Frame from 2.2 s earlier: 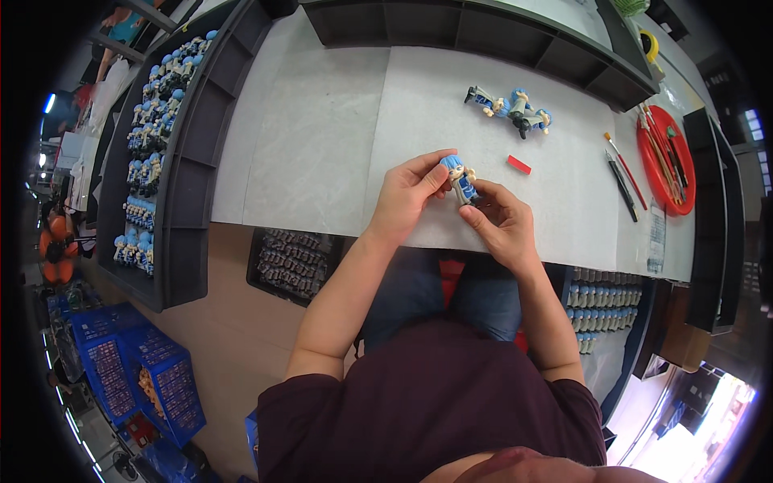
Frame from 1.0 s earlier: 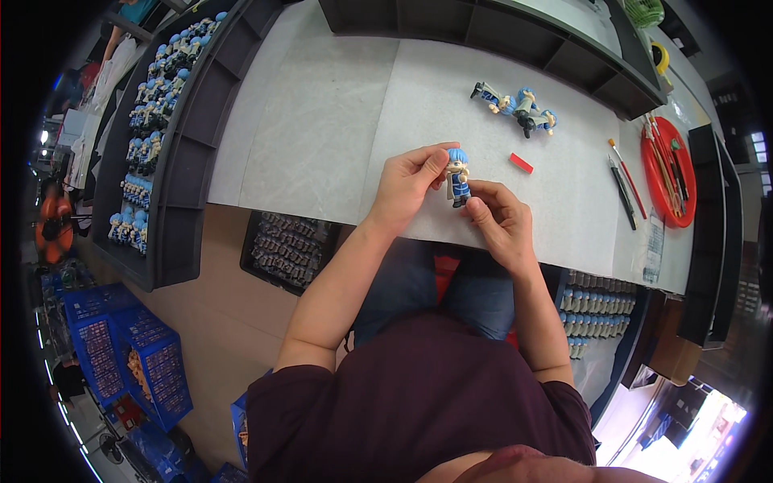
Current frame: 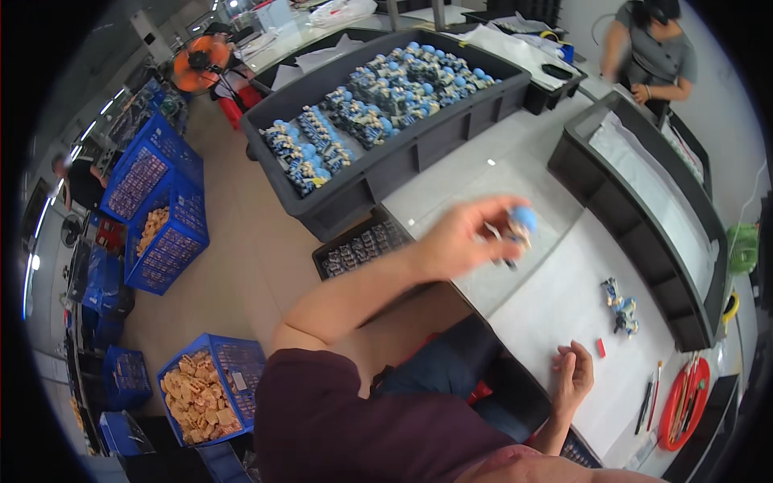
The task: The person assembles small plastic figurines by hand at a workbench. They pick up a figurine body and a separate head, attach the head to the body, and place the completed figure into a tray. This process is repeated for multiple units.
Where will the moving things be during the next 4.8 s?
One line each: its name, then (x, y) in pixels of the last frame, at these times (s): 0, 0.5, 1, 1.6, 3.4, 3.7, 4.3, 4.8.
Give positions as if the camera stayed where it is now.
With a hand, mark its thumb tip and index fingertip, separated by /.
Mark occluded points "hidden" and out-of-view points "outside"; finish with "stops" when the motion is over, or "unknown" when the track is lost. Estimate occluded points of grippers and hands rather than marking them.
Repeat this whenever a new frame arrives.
blue-haired figurine: (517, 235) (353, 160) hidden hidden hidden hidden hidden hidden
blue-haired figurine: (629, 324) (629, 324) (629, 324) (595, 337) (563, 335) (561, 334) outside hidden
left hand: (512, 249)/(525, 202) (342, 163)/(357, 151) (400, 128)/(416, 109) (585, 339)/(597, 325) (568, 326)/(582, 309) (563, 319)/(575, 308) (556, 305)/(565, 299) (591, 312)/(600, 304)
right hand: (570, 354)/(572, 343) (572, 356)/(574, 347) (599, 353)/(611, 342) (612, 347)/(617, 338) (560, 366)/(590, 343) (571, 361)/(585, 353) outside outside

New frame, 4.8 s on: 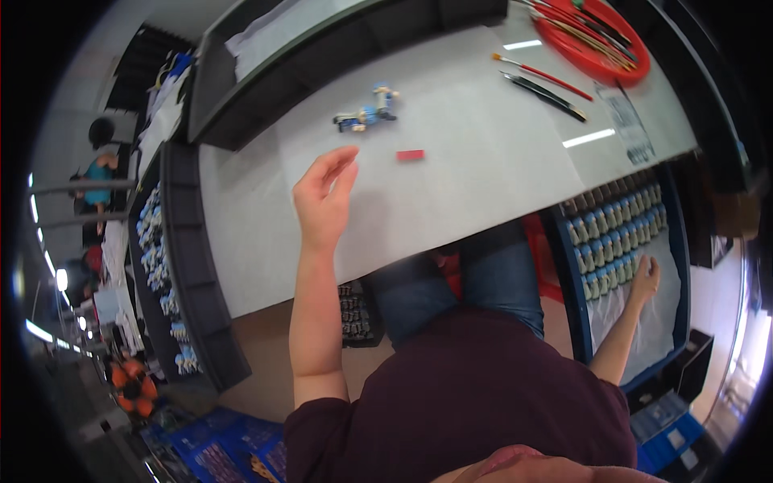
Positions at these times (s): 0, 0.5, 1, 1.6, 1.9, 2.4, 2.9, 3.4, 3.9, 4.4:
blue-haired figurine: (354, 121) (357, 145) (368, 193) (367, 201) (368, 199) (371, 197) (368, 198) (370, 199) (380, 207) (443, 200)
left hand: (351, 167)/(349, 150) (361, 153)/(345, 123) (346, 193)/(352, 178) (346, 197)/(349, 176) (343, 199)/(348, 178) (352, 204)/(346, 181) (352, 205)/(342, 178) (354, 206)/(343, 177) (380, 226)/(346, 186) (351, 218)/(352, 201)
right hand: (644, 255)/(649, 256) (494, 205)/(494, 184) (385, 210)/(375, 183) (382, 220)/(377, 191) (380, 224)/(378, 187) (398, 210)/(387, 172) (394, 214)/(385, 175) (386, 214)/(383, 178) (390, 210)/(379, 183) (470, 210)/(473, 185)

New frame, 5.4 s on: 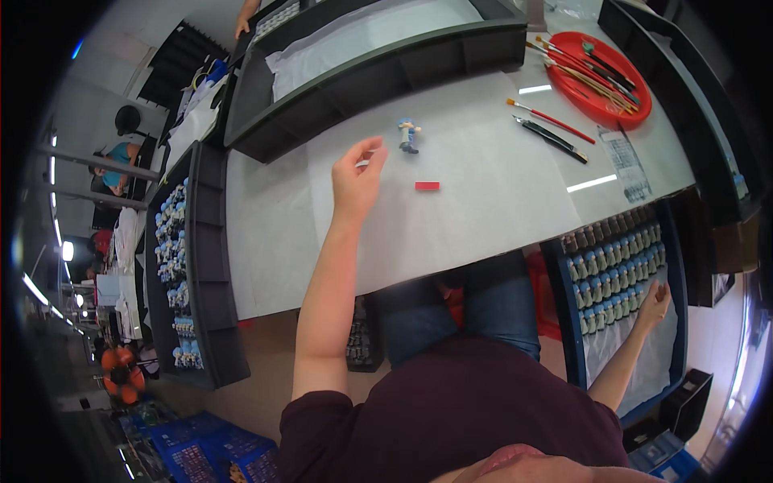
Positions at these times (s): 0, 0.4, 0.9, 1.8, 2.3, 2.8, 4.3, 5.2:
blue-haired figurine: (408, 136) (409, 145) (386, 215) (382, 218) (389, 220) (384, 217) (394, 219) (397, 218)
small red sanding block: (426, 186) (426, 186) (426, 186) (426, 186) (426, 186) (426, 186) (434, 180) (407, 199)
left hand: (388, 151)/(382, 141) (414, 141)/(405, 121) (363, 208)/(370, 191) (361, 208)/(370, 193) (371, 210)/(380, 196) (367, 215)/(367, 192) (388, 219)/(384, 196) (392, 220)/(392, 200)
right hand: (655, 281)/(663, 281) (543, 226)/(547, 208) (405, 221)/(398, 207) (398, 231)/(396, 210) (400, 241)/(400, 209) (406, 234)/(402, 205) (432, 176)/(432, 167) (403, 202)/(401, 187)

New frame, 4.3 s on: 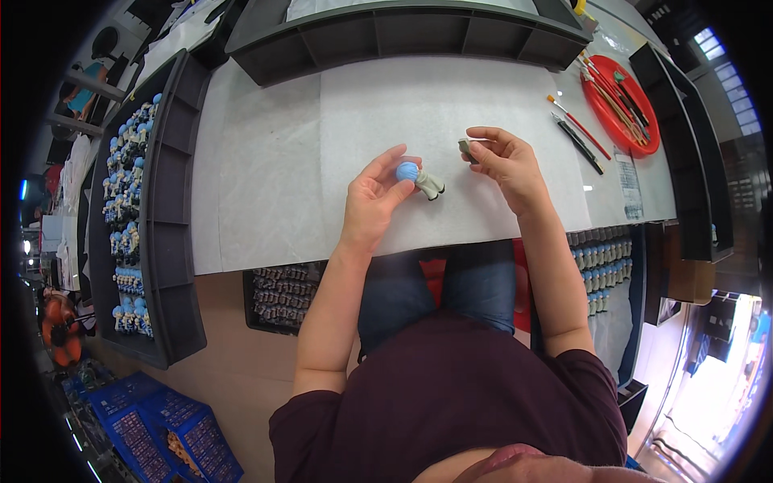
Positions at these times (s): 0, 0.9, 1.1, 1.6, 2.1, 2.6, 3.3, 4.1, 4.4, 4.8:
blue-haired figurine: (420, 180) (422, 180) (422, 179) (424, 186) (429, 193) (439, 183) (440, 190) stops
small red sanding block: (466, 149) (435, 161) (434, 166) (462, 142) (462, 142) (474, 155) (456, 173) stops
left hand: (412, 179)/(410, 152) (412, 181)/(416, 158) (413, 182)/(417, 159) (415, 190)/(418, 165) (422, 205)/(420, 174) (440, 205)/(426, 178) (446, 211)/(431, 186) stops
right hand: (470, 144)/(466, 135) (431, 163)/(433, 147) (434, 162)/(438, 149) (438, 200)/(434, 174) (464, 176)/(463, 158) (484, 143)/(468, 138) (462, 173)/(459, 158) stops

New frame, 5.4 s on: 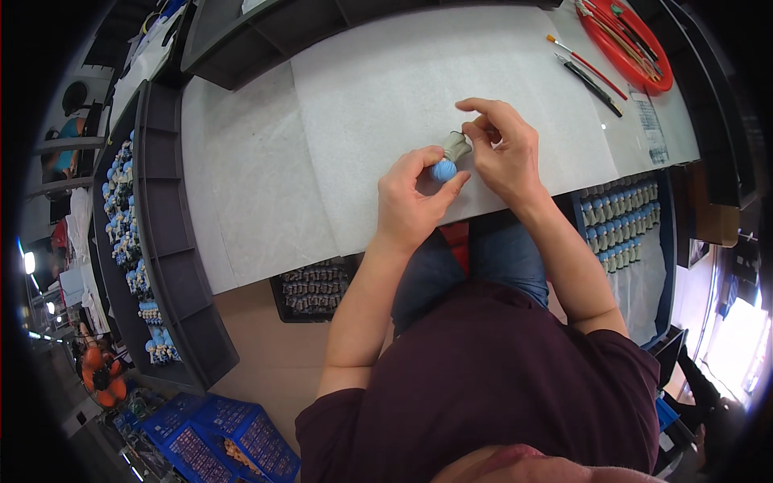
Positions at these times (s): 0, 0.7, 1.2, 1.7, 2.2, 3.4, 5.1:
blue-haired figurine: (451, 156) (452, 154) (450, 157) (454, 173) (652, 249) hidden hidden
small red sanding block: (469, 129) (466, 131) (475, 125) (499, 107) stops
empty gray paper-lined tray: (332, 12) (332, 12) (332, 12) (332, 12) (332, 12) (332, 12) outside
left hand: (460, 176)/(441, 154) (461, 174)/(442, 151) (461, 176)/(442, 155) (454, 194)/(445, 152) (430, 176)/(423, 136) (360, 318)/(355, 312) (159, 112)/(167, 81)
right hand: (470, 129)/(462, 110) (470, 128)/(475, 104) (475, 121)/(480, 100) (488, 179)/(477, 153) (651, 251)/(656, 250) (558, 108)/(564, 87) outside

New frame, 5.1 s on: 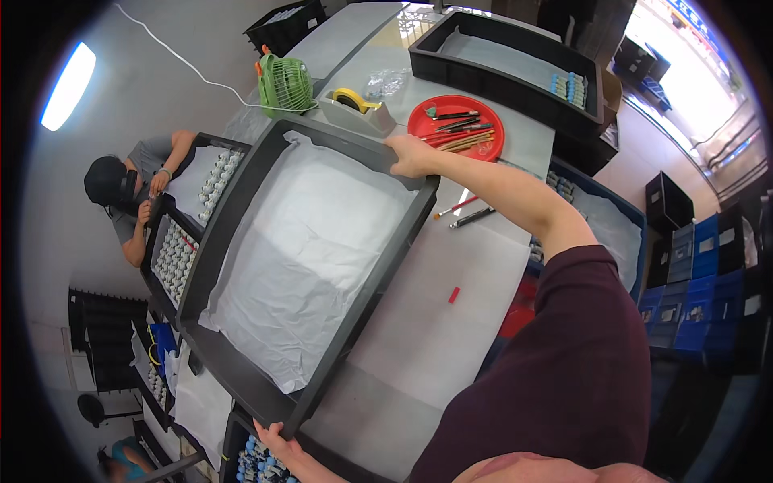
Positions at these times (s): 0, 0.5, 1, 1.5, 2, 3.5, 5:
empty gray paper-lined tray: (304, 260) (398, 315) (517, 265) (556, 117) (563, 101) (533, 50) (517, 45)
white paper sheet: (441, 302) (441, 302) (441, 302) (441, 302) (441, 302) (425, 304) hidden
red-handled paintbrush: (457, 206) (457, 206) (457, 206) (457, 206) (457, 206) (457, 206) (457, 173)
black utility knife: (472, 217) (472, 217) (472, 217) (472, 217) (472, 217) (472, 217) (468, 181)
left hand: (279, 428)/(256, 407) (288, 475)/(257, 442) (312, 398)/(295, 352) (420, 124)/(417, 97) (446, 66)/(431, 50) (449, 330)/(424, 321) unknown
right hand: (396, 167)/(391, 153) (576, 260)/(577, 233) (646, 286)/(654, 264) (659, 175)/(661, 163) (652, 139)/(653, 136) (600, 76)/(613, 61) (487, 192)/(475, 174)

